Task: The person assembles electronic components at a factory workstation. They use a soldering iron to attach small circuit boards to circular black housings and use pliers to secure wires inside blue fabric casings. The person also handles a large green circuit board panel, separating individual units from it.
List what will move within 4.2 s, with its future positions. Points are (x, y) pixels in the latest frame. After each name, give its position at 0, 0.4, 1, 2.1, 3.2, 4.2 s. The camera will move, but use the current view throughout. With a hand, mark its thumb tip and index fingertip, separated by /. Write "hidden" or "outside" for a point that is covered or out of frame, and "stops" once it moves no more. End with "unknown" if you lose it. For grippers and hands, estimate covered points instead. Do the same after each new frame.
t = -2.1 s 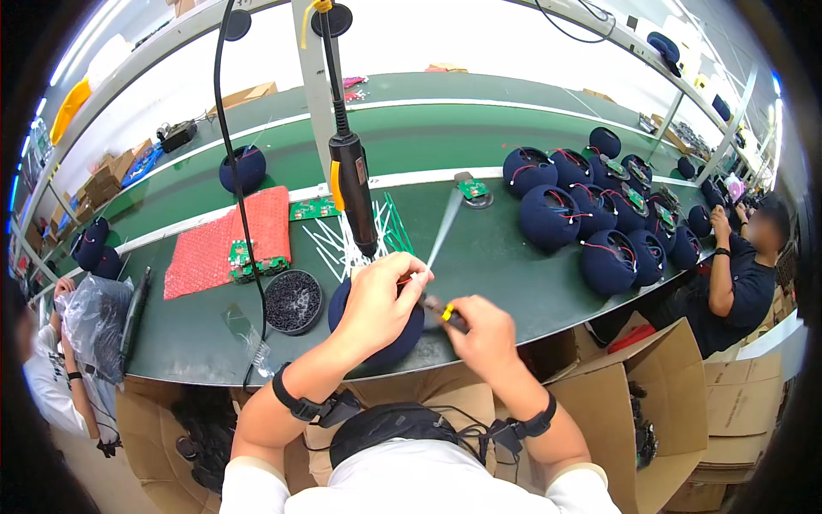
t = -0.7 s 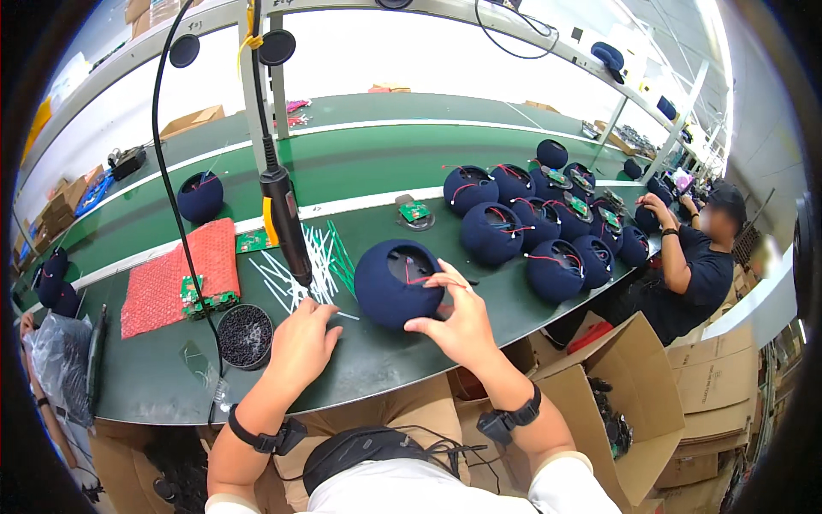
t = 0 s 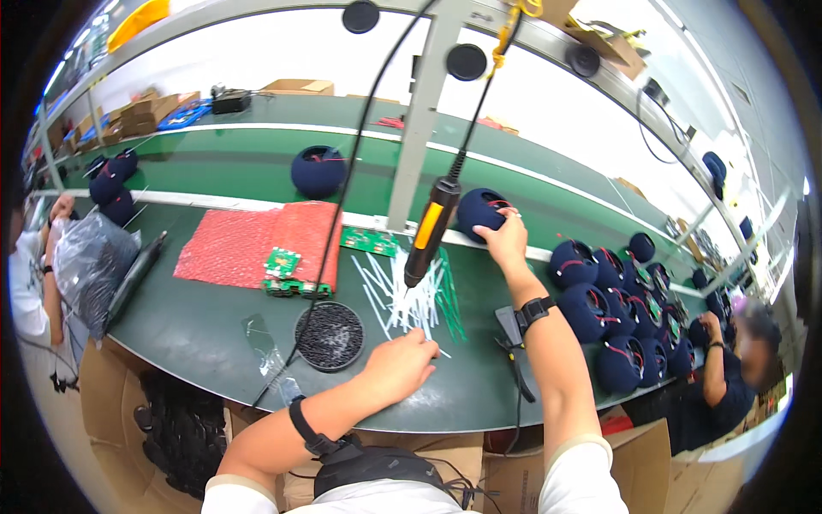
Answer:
blue fabric casing: (483, 213) (502, 209) stops
blue fabric casing: (319, 171) (319, 171) (324, 167) (436, 413) (437, 409) (436, 403)
yellow and black cutting pliers: (509, 350) (509, 350) (508, 353) (514, 372) (476, 409) (515, 361)
white zip tie tail: hidden hidden hidden (511, 348) (528, 382) (421, 333)
left hand: (430, 370)/(433, 356) (386, 369)/(395, 364) (316, 191)/(317, 160) (468, 405)/(473, 378) (459, 403)/(472, 384) (400, 329)/(400, 316)
right hand: (478, 228)/(500, 212) (498, 258)/(516, 229) (509, 370)/(528, 350) (478, 380)/(495, 373) (472, 420)/(480, 402) (444, 445)/(453, 399)

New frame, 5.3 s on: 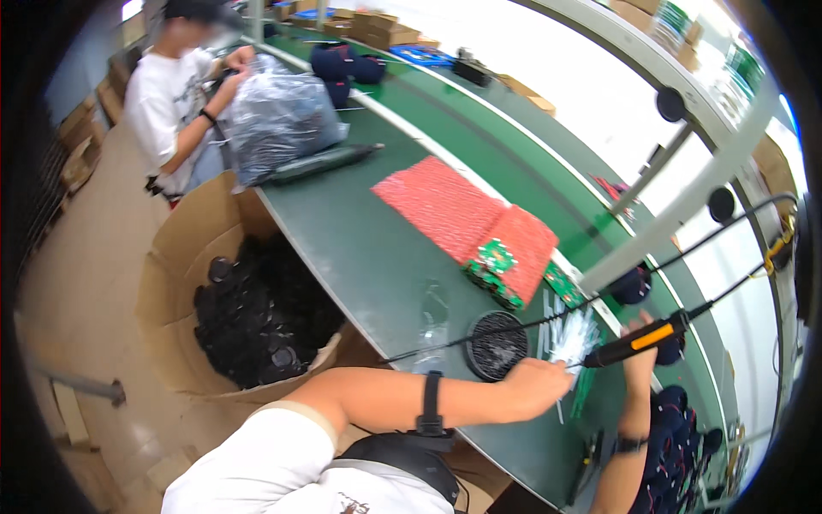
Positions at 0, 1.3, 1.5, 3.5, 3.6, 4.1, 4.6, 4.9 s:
blue fabric casing: (669, 347) (686, 375) stops
left hand: (548, 389)/(554, 383) (414, 368)/(417, 350) (418, 359)/(414, 348) (264, 236)/(267, 180) (261, 249)/(270, 222) (288, 352)/(295, 335) (289, 362)/(293, 340) (285, 352)/(289, 326)
right hand: (624, 333)/(639, 315) (535, 446)/(544, 436) (536, 446)/(544, 436) unknown

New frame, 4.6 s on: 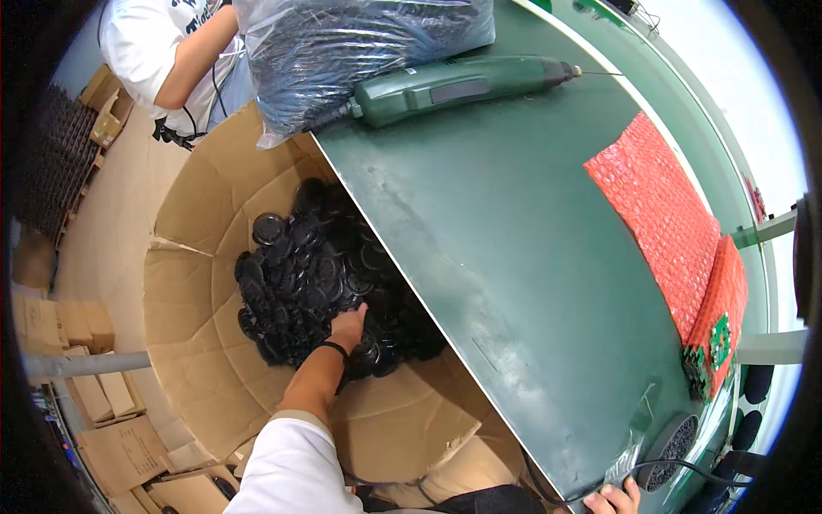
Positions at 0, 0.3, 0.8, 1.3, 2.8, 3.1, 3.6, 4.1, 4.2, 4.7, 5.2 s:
stack of round black housings: hidden (354, 331) (318, 295) (615, 169) (643, 200) stops
round black housing: hidden hidden hidden hidden (628, 502) (627, 501) outside outside outside outside outside
small green circuit board: (721, 338) (721, 338) (721, 338) (721, 338) (721, 338) (703, 310) outside outside outside (633, 512) hidden
left hand: (358, 338)/(364, 309) (355, 337)/(361, 303) (310, 377)/(307, 199) (627, 175)/(610, 116) (654, 503)/(670, 488) (694, 313)/(702, 281) outside/(659, 512) outside outside outside outside
right hand: outside outside/(563, 512) (570, 513)/(562, 505) outside (639, 503)/(655, 496) (638, 502)/(653, 495) outside outside outside/(655, 513) outside/(650, 504) outside

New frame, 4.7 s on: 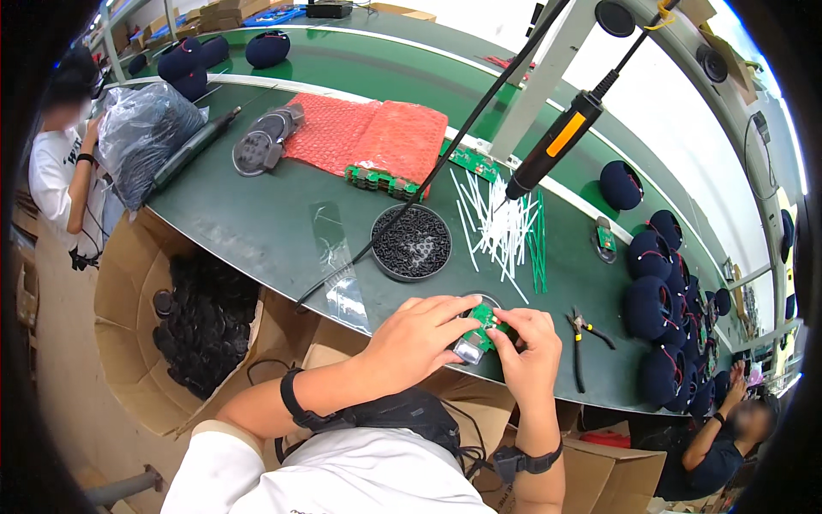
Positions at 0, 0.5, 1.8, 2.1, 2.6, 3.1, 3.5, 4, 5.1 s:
round black housing: (477, 329) (495, 326) (492, 345) (491, 348) (476, 336) (473, 338) (476, 341) (476, 339) (475, 332)
small green circuit board: (482, 326) hidden hidden hidden (477, 337) (474, 341) (475, 345) (477, 342) (480, 333)
left hand: (456, 358)/(476, 325) (485, 338)/(493, 311) (483, 348)/(495, 328) (480, 348)/(498, 329) (455, 369)/(471, 344) (455, 387)/(466, 350) (451, 389)/(468, 351) (451, 386)/(465, 348) (424, 264)/(425, 256)
right hand: (495, 334)/(500, 311) (495, 340)/(504, 321) (493, 352)/(502, 336) (492, 354)/(501, 338) (489, 368)/(487, 343) (478, 350)/(492, 330) (474, 358)/(492, 337) (474, 357)/(494, 338) (490, 319)/(506, 289)

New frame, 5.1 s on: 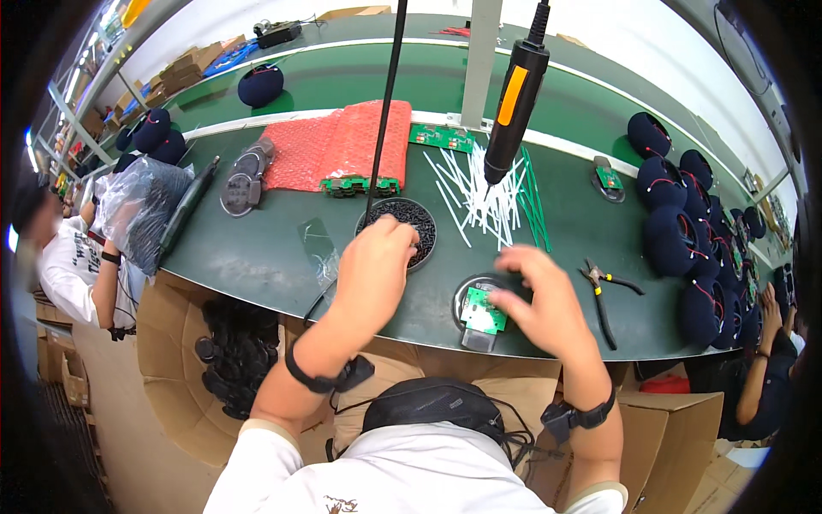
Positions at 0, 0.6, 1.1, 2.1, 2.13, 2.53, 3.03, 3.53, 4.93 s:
round black housing: (483, 308) (483, 308) (485, 311) (485, 313) (485, 313) (484, 313) (485, 316) (480, 313) (611, 226)
small green circuit board: (485, 310) (485, 310) (485, 310) (488, 309) (488, 309) (487, 309) (486, 312) (478, 312) (612, 222)
black and orange electric screwdriver: (515, 111) (538, 151) (581, 202) (557, 210) (556, 210) (543, 208) (538, 232) (491, 111) (491, 111)
left hand: (415, 253)/(413, 245) (407, 240)/(404, 234) (465, 299)/(464, 286) (473, 312)/(481, 277) (473, 312)/(481, 277) (474, 312)/(478, 279) (475, 311)/(478, 279) (462, 311)/(463, 280) (468, 294)/(472, 286)
right hand: (494, 293)/(505, 259) (493, 170)/(496, 137) (516, 205)/(525, 177) (491, 212)/(507, 188) (490, 211)/(506, 189) (475, 217)/(493, 205) (465, 234)/(483, 228) (497, 287)/(499, 276) (506, 170)/(504, 161)

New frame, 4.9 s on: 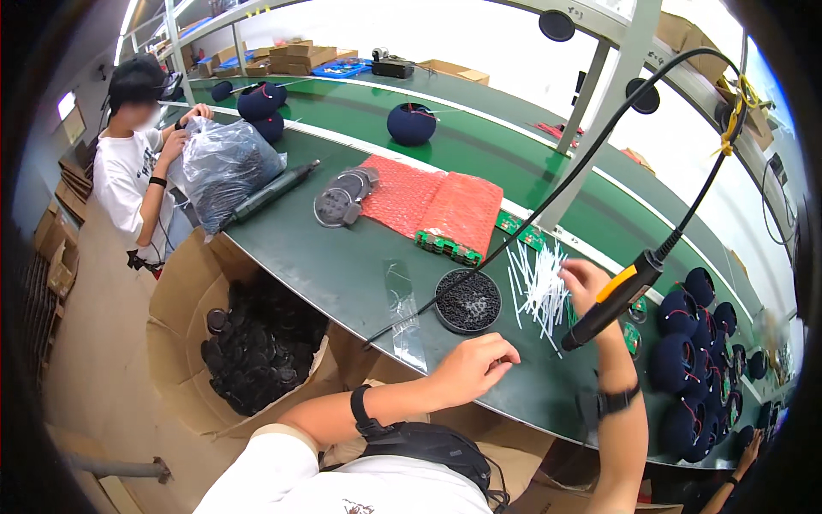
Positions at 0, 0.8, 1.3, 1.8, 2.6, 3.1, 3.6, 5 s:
green circuit board panel: (521, 230) (522, 232) (535, 237) (551, 255) stops
small green circuit board: hidden hidden (516, 238) (461, 358) (539, 384) (538, 383) (524, 388) (504, 385)
round black housing: (335, 207) (335, 207) (335, 207) (335, 207) (376, 253) (499, 384) (503, 403) (504, 383)
left hand: (506, 365)/(512, 359) (514, 245)/(507, 221) (504, 253)/(496, 235) (458, 361)/(470, 333) (369, 241)/(365, 221) (503, 373)/(508, 344) (515, 395)/(526, 376) (476, 404)/(501, 384)
right hand: (562, 274)/(562, 267) (533, 246)/(529, 237) (540, 244)/(546, 237) (558, 338)/(571, 313) (547, 389)/(557, 370) (547, 389)/(554, 369) (532, 396)/(546, 374) (516, 395)/(521, 373)

